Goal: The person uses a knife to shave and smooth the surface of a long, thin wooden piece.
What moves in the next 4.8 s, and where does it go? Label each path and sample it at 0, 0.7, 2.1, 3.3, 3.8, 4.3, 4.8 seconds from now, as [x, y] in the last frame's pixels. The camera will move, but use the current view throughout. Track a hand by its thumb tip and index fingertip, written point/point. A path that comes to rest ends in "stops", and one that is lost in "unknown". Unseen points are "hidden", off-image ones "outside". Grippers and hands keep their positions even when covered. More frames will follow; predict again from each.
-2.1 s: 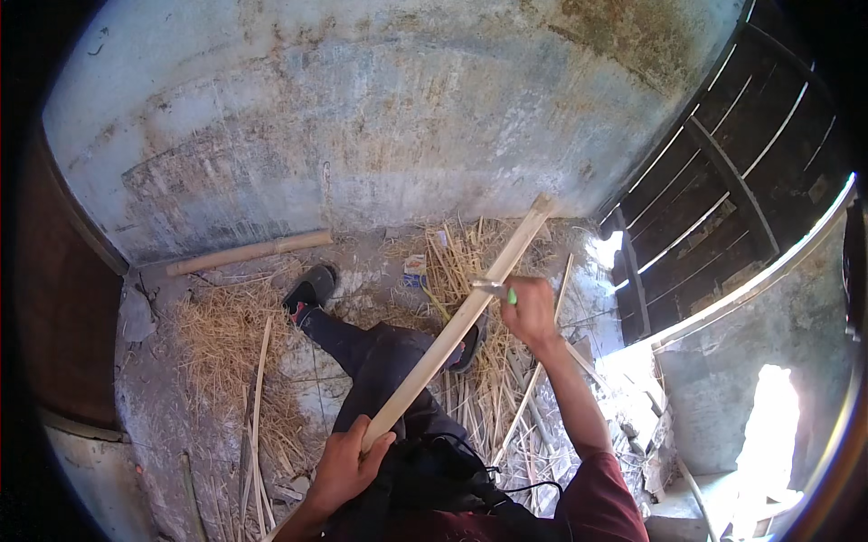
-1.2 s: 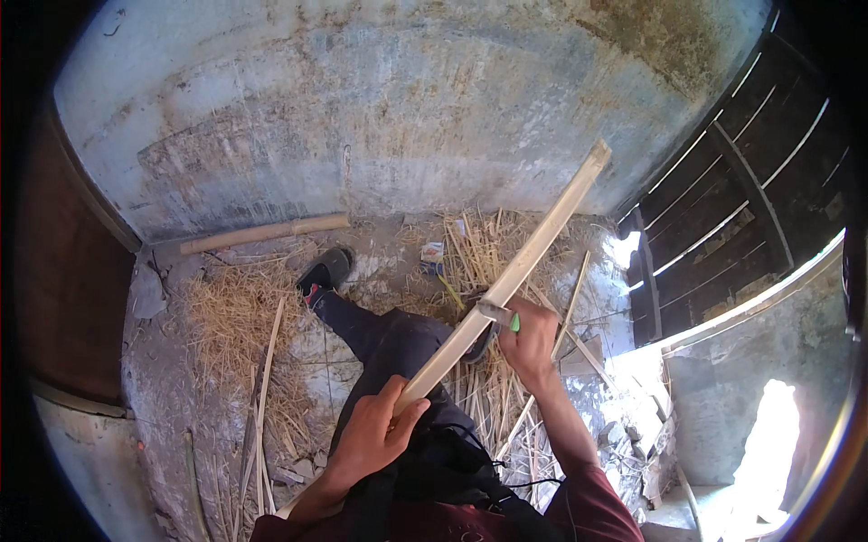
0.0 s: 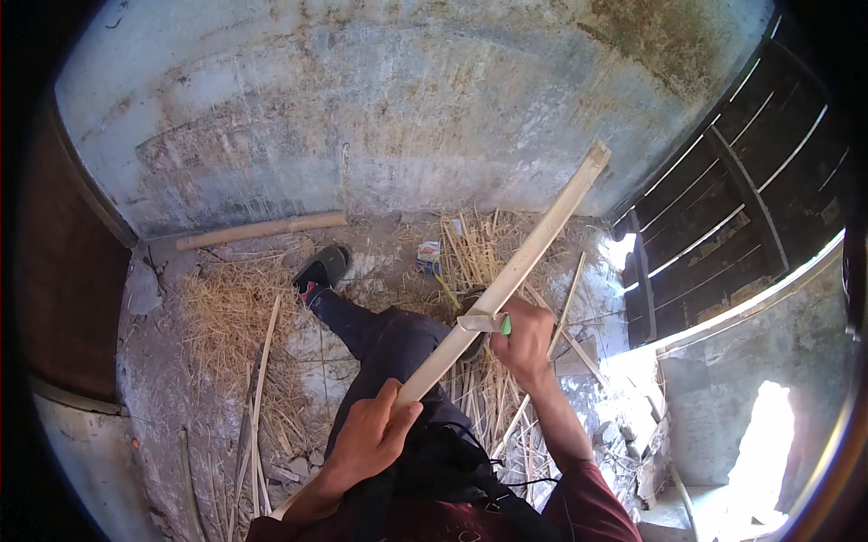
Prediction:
long flat bamboo strip: [462, 336] [460, 330] [460, 347] [435, 336] [446, 339] [450, 341] [450, 353]
knife with green handle: [490, 324] [461, 348] [537, 275] [564, 264] [563, 276] [544, 301] [507, 318]
left hand: [419, 405]/[399, 406] [415, 402]/[399, 402] [405, 426]/[393, 421] [386, 415]/[368, 417] [395, 412]/[381, 415] [403, 400]/[396, 405] [403, 394]/[406, 385]
right hand: [490, 320]/[499, 327] [485, 328]/[486, 330] [543, 282]/[539, 267] [554, 260]/[550, 267] [544, 282]/[542, 269] [523, 303]/[528, 283] [502, 325]/[504, 292]

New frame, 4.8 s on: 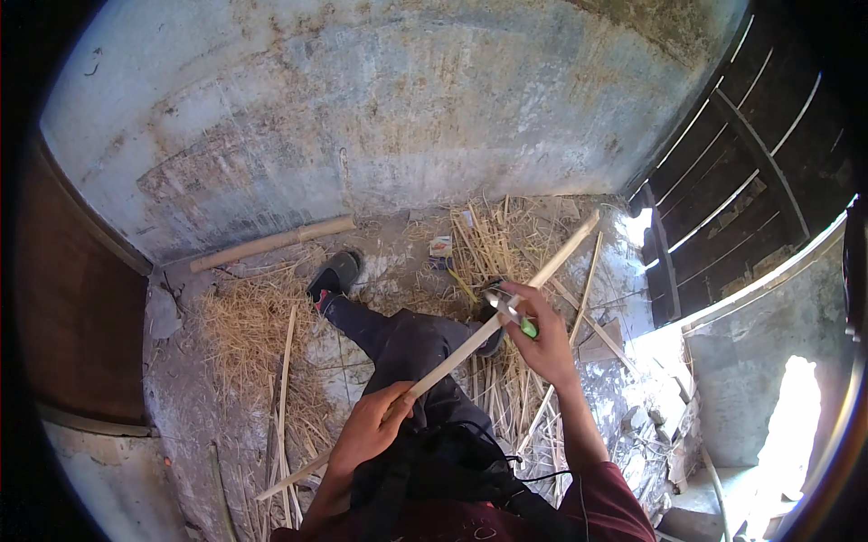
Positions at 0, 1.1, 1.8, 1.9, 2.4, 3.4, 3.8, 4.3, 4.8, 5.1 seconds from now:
long flat bamboo strip: [457, 356] [440, 364] [448, 353] [448, 351] [474, 305] [477, 310] [485, 309] [481, 312] [468, 330] [457, 324]
knife with green handle: [514, 316] [537, 294] [562, 284] [565, 298] [447, 365] [444, 368] [446, 370] [446, 365] [513, 301] [497, 300]
left hand: [412, 400]/[416, 391] [413, 407]/[402, 380] [398, 408]/[376, 398] [403, 406]/[383, 398] [417, 391]/[408, 397] [428, 401]/[410, 402] [430, 403]/[409, 404] [426, 400]/[407, 404] [416, 413]/[401, 416] [411, 408]/[398, 410]
right hand: [510, 323]/[509, 288] [505, 323]/[499, 303] [533, 301]/[543, 277] [543, 305]/[563, 280] [456, 388]/[465, 361] [468, 371]/[469, 376] [458, 381]/[466, 377] [456, 378]/[472, 375] [514, 316]/[526, 321] [500, 324]/[513, 318]

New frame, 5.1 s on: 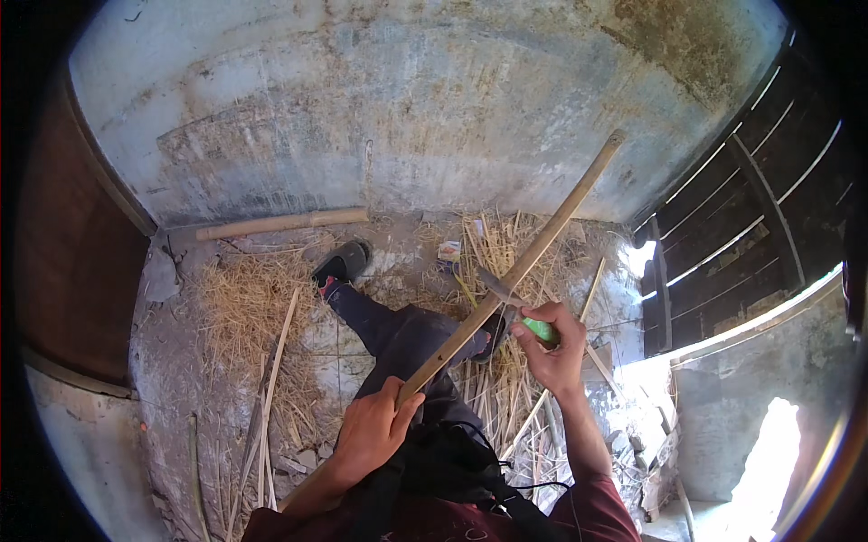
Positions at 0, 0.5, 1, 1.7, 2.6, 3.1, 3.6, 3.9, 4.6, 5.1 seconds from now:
long flat bamboo strip: [473, 321] [481, 318] [472, 319] [497, 323] [492, 298] [489, 286] [534, 302] [534, 298] [531, 296] [520, 296]
knife with green handle: [515, 302] [508, 311] [598, 232] [527, 304] [590, 261] [488, 324] [496, 354] [503, 374] [515, 333] [486, 356]
left hand: [420, 397]/[404, 399] [420, 402]/[402, 406] [410, 402]/[395, 405] [420, 391]/[444, 413] [381, 383]/[378, 396] [394, 377]/[396, 375] [421, 397]/[408, 378] [426, 397]/[411, 378] [423, 399]/[409, 383] [417, 399]/[402, 384]
right hand: [515, 325]/[528, 321] [523, 320]/[534, 316] [596, 253]/[601, 251] [505, 317]/[510, 294] [575, 285]/[582, 269] [490, 342]/[504, 319] [493, 349]/[487, 334] [497, 360]/[489, 351] [504, 337]/[499, 331] [503, 335]/[504, 343]

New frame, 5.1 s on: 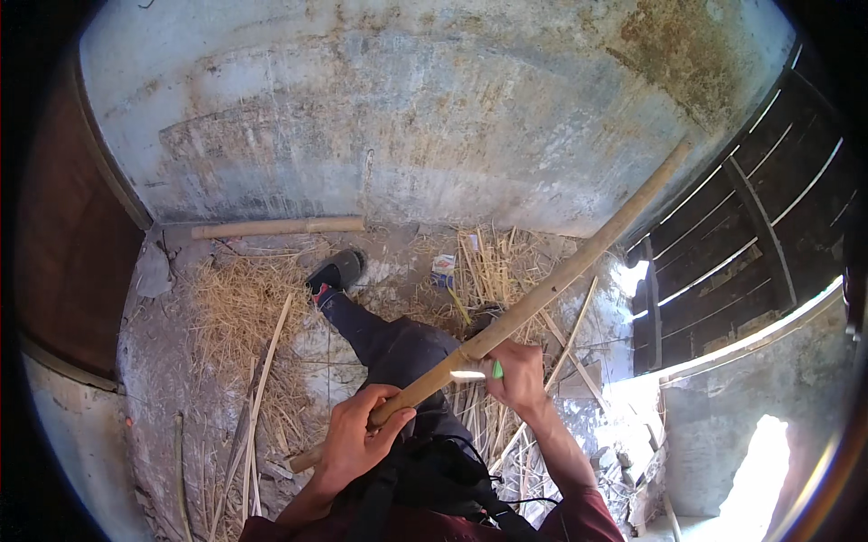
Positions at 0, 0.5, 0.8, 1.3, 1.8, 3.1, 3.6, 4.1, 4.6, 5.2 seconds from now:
long flat bamboo strip: [518, 314] [490, 305] [485, 304] [489, 285] [503, 287] [517, 285] [522, 301] [527, 301] [525, 303] [531, 288]
knife with green handle: [481, 371] [538, 319] [552, 325] [563, 322] [524, 328] [498, 335] [528, 326] [562, 320] [564, 309] [577, 318]
left hand: [412, 412]/[398, 396] [394, 399]/[396, 399] [390, 397]/[400, 408] [397, 392]/[397, 394] [401, 399]/[396, 393] [403, 405]/[392, 390] [407, 410]/[395, 393] [407, 412]/[398, 398] [407, 411]/[397, 395] [414, 401]/[399, 383]
right hand: [499, 351]/[500, 359] [531, 344]/[554, 318] [535, 351]/[552, 326] [541, 346]/[534, 327] [530, 348]/[525, 342] [517, 348]/[515, 341] [520, 343]/[517, 338] [520, 347]/[519, 343] [526, 344]/[520, 340] [570, 333]/[547, 332]

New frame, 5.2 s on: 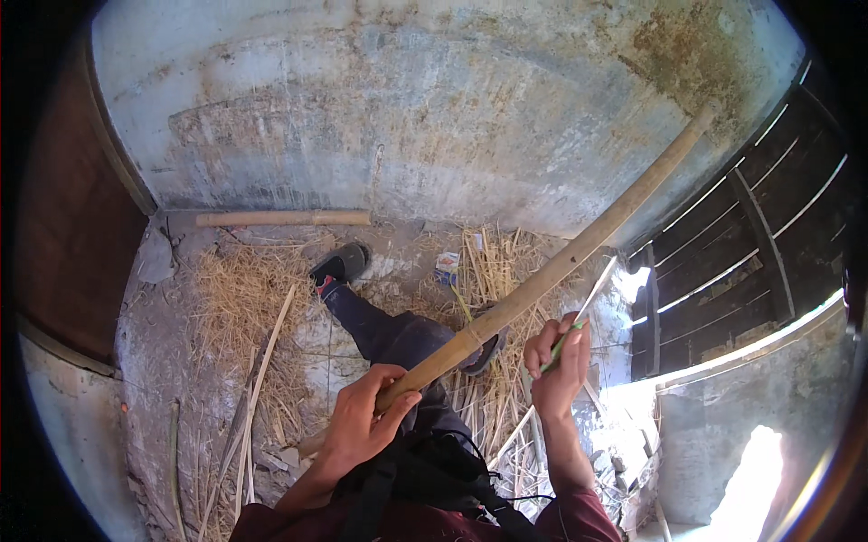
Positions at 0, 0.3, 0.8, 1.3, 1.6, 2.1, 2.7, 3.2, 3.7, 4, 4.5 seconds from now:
long flat bamboo strip: [538, 285] [593, 241] [635, 223] [672, 156] [547, 92] [591, 240] [507, 285] [434, 328] [431, 343] stops
knife with green handle: [582, 314] [616, 300] [634, 280] [645, 217] [573, 219] [555, 290] [525, 288] [518, 294] [457, 331] [462, 321] [468, 314]
left hand: [419, 393]/[405, 375] [452, 363]/[432, 343] [478, 335]/[459, 317] [486, 304]/[462, 258] [461, 357]/[440, 338] [435, 390]/[383, 321] [426, 352]/[410, 337] [389, 386]/[385, 413] [398, 406]/[413, 425] [407, 416]/[420, 410] [401, 419]/[408, 421]
right hand: [576, 329]/[553, 328] [622, 310]/[595, 275] [629, 263]/[615, 241] [606, 211]/[608, 205] [571, 226]/[576, 207] [549, 284]/[542, 258] [535, 298]/[524, 276] [524, 316]/[517, 311] [478, 349]/[474, 333] [478, 342]/[476, 325] [485, 334]/[487, 313]

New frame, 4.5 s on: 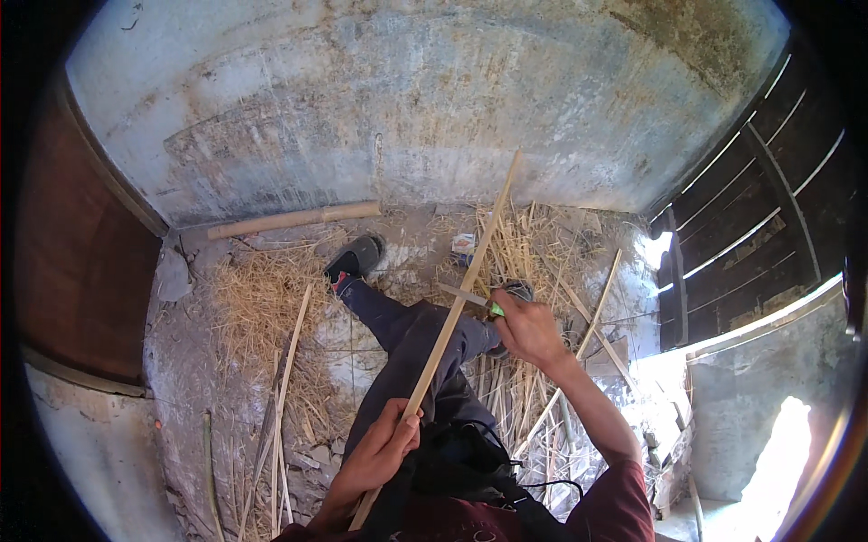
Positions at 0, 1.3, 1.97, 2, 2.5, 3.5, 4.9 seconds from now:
knife with green handle: [479, 301] [476, 297] [472, 297] [475, 298] [477, 305] [482, 288] [523, 271]
left hand: [413, 417]/[421, 417] [411, 427]/[416, 430] [408, 428]/[413, 430] [408, 428]/[413, 429] [410, 431]/[413, 432] [412, 435]/[414, 437] [400, 428]/[410, 438]
right hand: [499, 321]/[499, 298] [492, 316]/[495, 298] [489, 311]/[489, 313] [488, 314]/[487, 320] [470, 328]/[491, 315] [487, 309]/[491, 313] [519, 284]/[516, 299]

